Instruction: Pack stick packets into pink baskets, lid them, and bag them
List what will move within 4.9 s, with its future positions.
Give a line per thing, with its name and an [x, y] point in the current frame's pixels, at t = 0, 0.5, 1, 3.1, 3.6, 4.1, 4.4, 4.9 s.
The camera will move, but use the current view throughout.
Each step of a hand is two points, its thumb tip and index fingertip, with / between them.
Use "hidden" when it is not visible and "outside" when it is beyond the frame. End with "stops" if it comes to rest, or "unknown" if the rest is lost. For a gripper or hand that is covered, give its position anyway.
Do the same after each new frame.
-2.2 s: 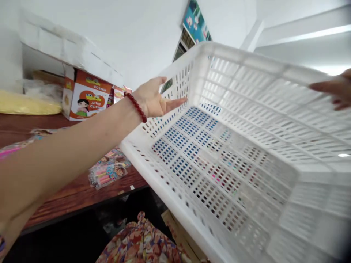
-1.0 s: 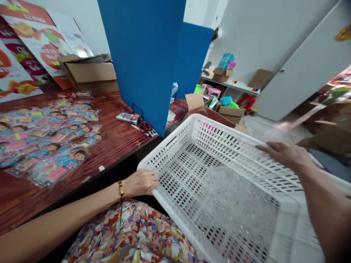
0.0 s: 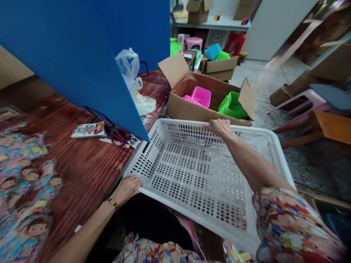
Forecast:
white plastic crate: [200, 175] [197, 169] [200, 165] [190, 162] [184, 160] [83, 201] stops
small stack of stick packets: [22, 241] [22, 241] [22, 241] [22, 241] [22, 241] [22, 241] [22, 254] [32, 220]
left hand: [137, 188]/[139, 188] [134, 185]/[139, 184] [135, 185]/[139, 183] [136, 173]/[140, 171] [145, 188]/[144, 174] outside outside outside
right hand: [204, 124]/[211, 126] [202, 120]/[207, 122] [265, 168]/[265, 165] [238, 173]/[239, 173] unknown

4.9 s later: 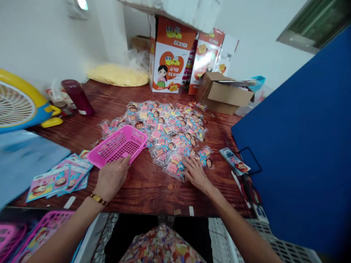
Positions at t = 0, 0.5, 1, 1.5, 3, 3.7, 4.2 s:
small stack of stick packets: [180, 167] [176, 175] [174, 173] [175, 178] [177, 172] [159, 173] [175, 178]
left hand: [125, 165]/[129, 157] [165, 170]/[166, 165] [162, 167]/[166, 167] [170, 162]/[170, 162] [170, 182]/[169, 180] [166, 173]/[170, 170] [175, 181]/[172, 164]
right hand: [184, 170]/[182, 159] [174, 183]/[178, 176] [177, 176]/[180, 167] [178, 178]/[178, 173] [177, 172]/[174, 168] [186, 162]/[185, 155] [181, 182]/[178, 174]

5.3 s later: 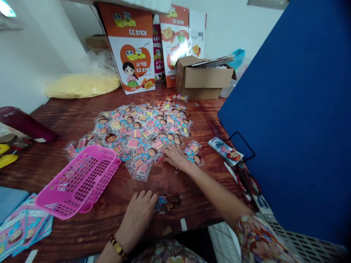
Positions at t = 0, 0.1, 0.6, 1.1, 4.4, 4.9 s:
yellow stick packet: [192, 160] [192, 160] [188, 168] [195, 152] hidden hidden
right hand: [164, 156]/[164, 153] [169, 146]/[169, 145] [189, 171]/[188, 165] [196, 152]/[192, 148] unknown

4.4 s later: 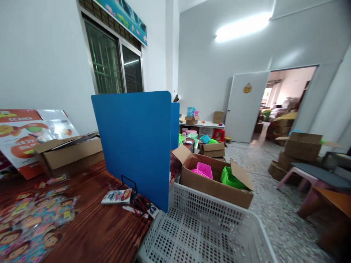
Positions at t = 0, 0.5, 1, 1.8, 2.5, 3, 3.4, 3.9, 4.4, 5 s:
pink stick packet: hidden hidden hidden outside outside [54, 255] outside outside [35, 247] outside

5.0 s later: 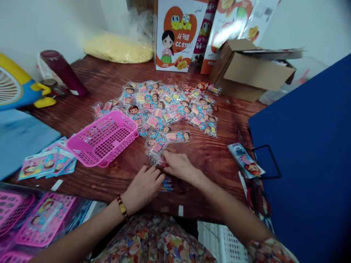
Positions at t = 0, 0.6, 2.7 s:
pink stick packet: [163, 164] [169, 172] hidden
right hand: [168, 166]/[166, 157] [165, 176]/[161, 168] unknown

